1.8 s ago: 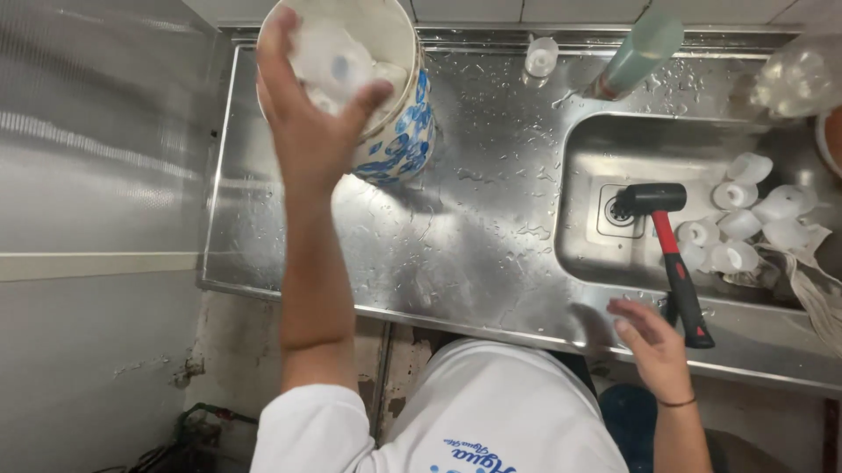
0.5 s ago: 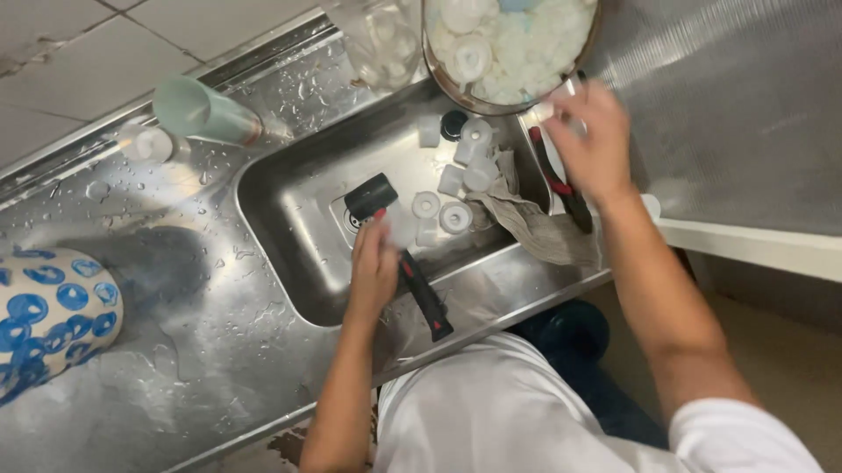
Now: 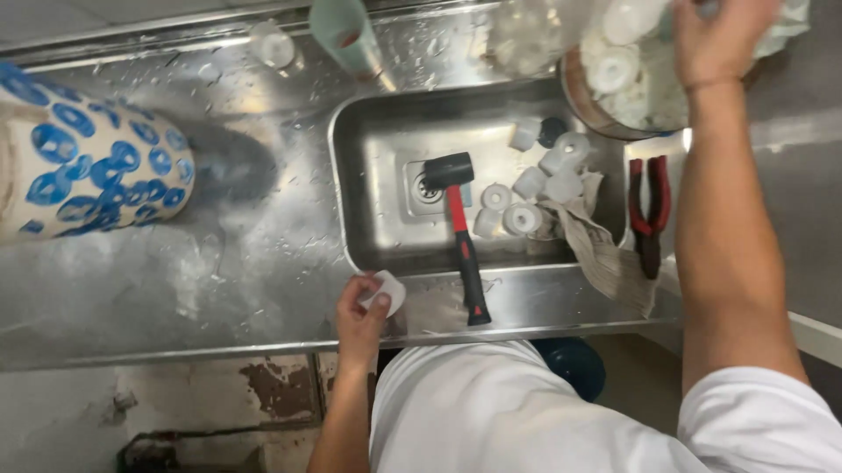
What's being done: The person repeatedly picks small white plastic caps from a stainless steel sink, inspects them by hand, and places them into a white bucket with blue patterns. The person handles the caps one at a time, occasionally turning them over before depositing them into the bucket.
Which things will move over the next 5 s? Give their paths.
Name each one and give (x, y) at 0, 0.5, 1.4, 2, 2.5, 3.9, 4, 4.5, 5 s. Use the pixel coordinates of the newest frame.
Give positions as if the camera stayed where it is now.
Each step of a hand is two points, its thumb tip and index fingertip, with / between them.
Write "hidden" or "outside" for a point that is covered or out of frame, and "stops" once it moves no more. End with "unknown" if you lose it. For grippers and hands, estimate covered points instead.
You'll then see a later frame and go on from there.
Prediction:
white plastic cap: (384, 293) (376, 272) (272, 314) (278, 278) (323, 305) (130, 338) (97, 357) outside hidden
small white plastic plug: hidden (434, 282) (311, 310) (654, 102) hidden hidden hidden hidden hidden
left hand: (383, 295)/(380, 294) (374, 235)/(404, 256) (304, 266)/(313, 282) (264, 265)/(281, 265) (300, 303)/(320, 295) (250, 270)/(281, 277) (226, 289)/(258, 288) outside (324, 226)/(319, 202)

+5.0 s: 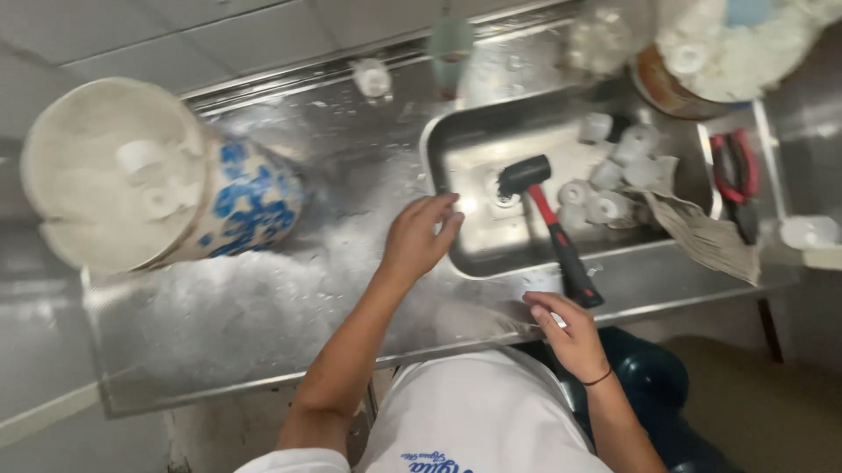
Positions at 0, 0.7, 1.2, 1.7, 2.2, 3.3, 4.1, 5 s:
white plastic cap: (596, 127) (591, 129) (478, 276) (474, 256) (479, 249) (407, 315) (403, 345) outside
small plastic plug: hidden hidden hidden hidden (480, 276) (409, 324) hidden hidden
left hand: (459, 218)/(453, 196) (586, 148)/(590, 116) (465, 279)/(464, 277) (437, 243)/(483, 243) (481, 232)/(489, 244) (396, 299)/(429, 284) (403, 335)/(418, 319) outside
right hand: (534, 307)/(526, 294) (768, 156)/(760, 157) outside (692, 105)/(692, 85) (487, 268)/(494, 259) (414, 323)/(425, 298) (421, 357)/(424, 328) outside/(338, 471)

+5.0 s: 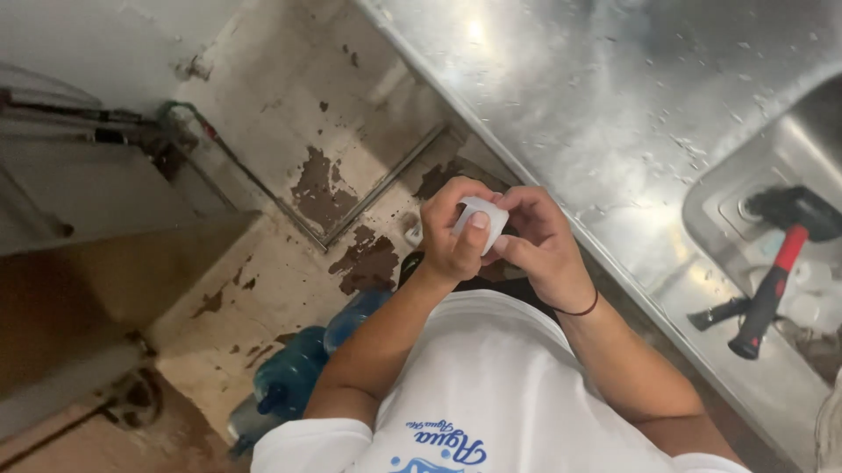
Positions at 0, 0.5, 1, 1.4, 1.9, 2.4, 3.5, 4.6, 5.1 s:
white plastic cap: (480, 223) (206, 255) (124, 276) (76, 217) (124, 212) (138, 229) hidden hidden hidden
white plastic cap: hidden hidden hidden hidden hidden hidden hidden (607, 189) (545, 208)
left hand: (483, 211)/(490, 198) (174, 263)/(201, 232) (82, 288)/(85, 261) (52, 221)/(72, 201) (100, 207)/(124, 203) (114, 217)/(142, 216) (699, 15)/outside (711, 227)/(730, 196) (621, 207)/(607, 210)
right hand: (490, 240)/(500, 208) (239, 261)/(241, 254) (167, 263)/(167, 265) (100, 196)/(100, 196) outside outside (654, 363)/(658, 337) outside outside

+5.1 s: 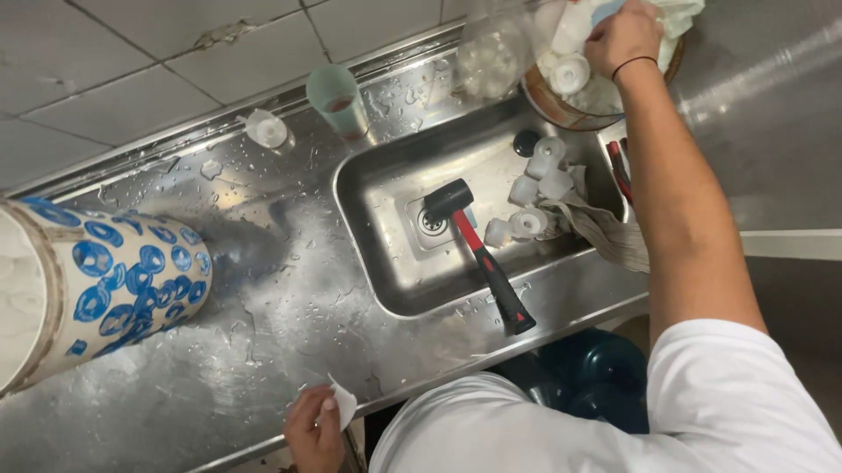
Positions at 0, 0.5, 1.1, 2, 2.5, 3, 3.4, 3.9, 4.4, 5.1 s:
white plastic cap: (338, 405) (364, 361) (310, 373) (173, 462) (187, 458) outside hidden hidden hidden hidden
white plastic cap: (496, 233) (496, 233) (496, 233) (496, 233) (496, 233) (496, 233) (496, 233) (496, 233) (496, 233) (499, 263)
small white plastic plug: hidden (572, 140) (314, 404) hidden hidden hidden hidden hidden hidden hidden
left hand: (327, 400)/(335, 395) (340, 348)/(365, 339) (298, 346)/(328, 358) (151, 447)/(198, 450) (178, 429)/(211, 439) outside (200, 419)/(184, 398) (412, 357)/(402, 343) (478, 281)/(472, 276) (485, 239)/(503, 253)
right hand: (593, 42)/(588, 38) (577, 137)/(575, 136) (316, 401)/(326, 379) (184, 461)/(142, 460) (186, 460)/(142, 450) (275, 471)/(274, 434) (458, 367)/(451, 357) (595, 47)/(598, 28) unknown

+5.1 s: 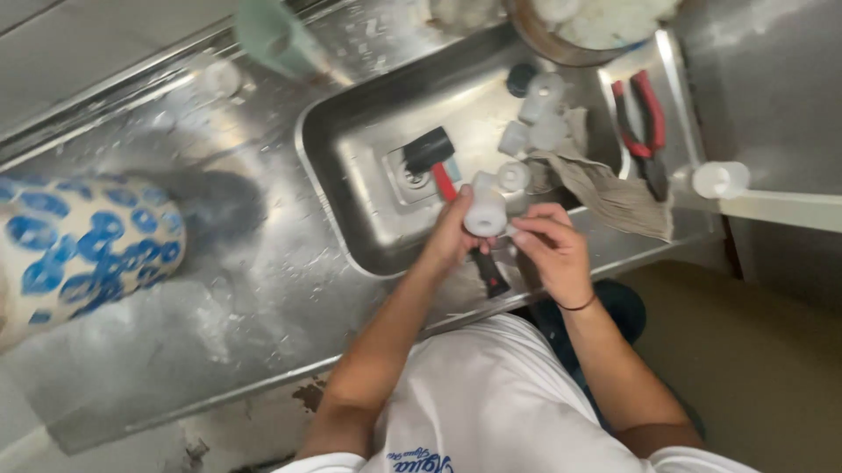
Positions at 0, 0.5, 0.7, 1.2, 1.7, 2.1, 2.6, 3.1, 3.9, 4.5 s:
white plastic cap: (485, 215) (314, 284) (265, 311) outside outside hidden hidden hidden hidden hidden
white plastic cap: (513, 177) (513, 177) (513, 177) (513, 177) (513, 177) (493, 184) (445, 229) (399, 279) (314, 285) (232, 371)
left hand: (471, 189)/(492, 204) (308, 264)/(334, 275) (249, 301)/(285, 305) outside (96, 408)/(65, 352) (439, 318)/(437, 294) (459, 247)/(441, 213) (416, 288)/(385, 257) (305, 262)/(322, 270) (227, 341)/(259, 354)
right hand: (513, 238)/(516, 223) (309, 309)/(295, 271) (253, 329)/(245, 301) (262, 342)/(252, 314) (432, 285)/(431, 271) (494, 192)/(482, 176) outside unknown

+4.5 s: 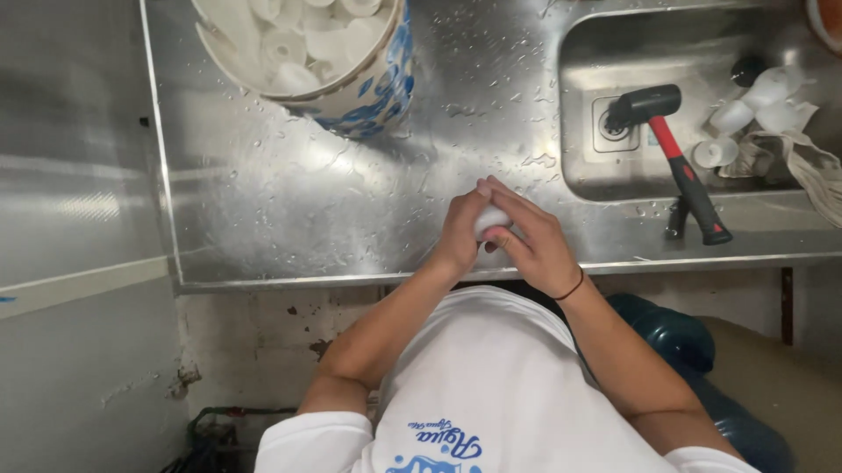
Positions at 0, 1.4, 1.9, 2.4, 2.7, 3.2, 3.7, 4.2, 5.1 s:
white plastic cap: (732, 117) (732, 117) (732, 117) (732, 117) (721, 108) (648, 133) (527, 204) (464, 258) hidden
small white plastic plug: hidden hidden hidden hidden outside (700, 172) hidden hidden hidden
left hand: (491, 192)/(507, 219) (726, 241)/(715, 230) (699, 178)/(684, 163) (729, 130)/(734, 123) (708, 110)/(736, 96) (656, 134)/(636, 113) (525, 201)/(530, 214) (483, 295)/(452, 237) (670, 254)/(664, 253)
right hand: (485, 231)/(485, 193) outside unknown

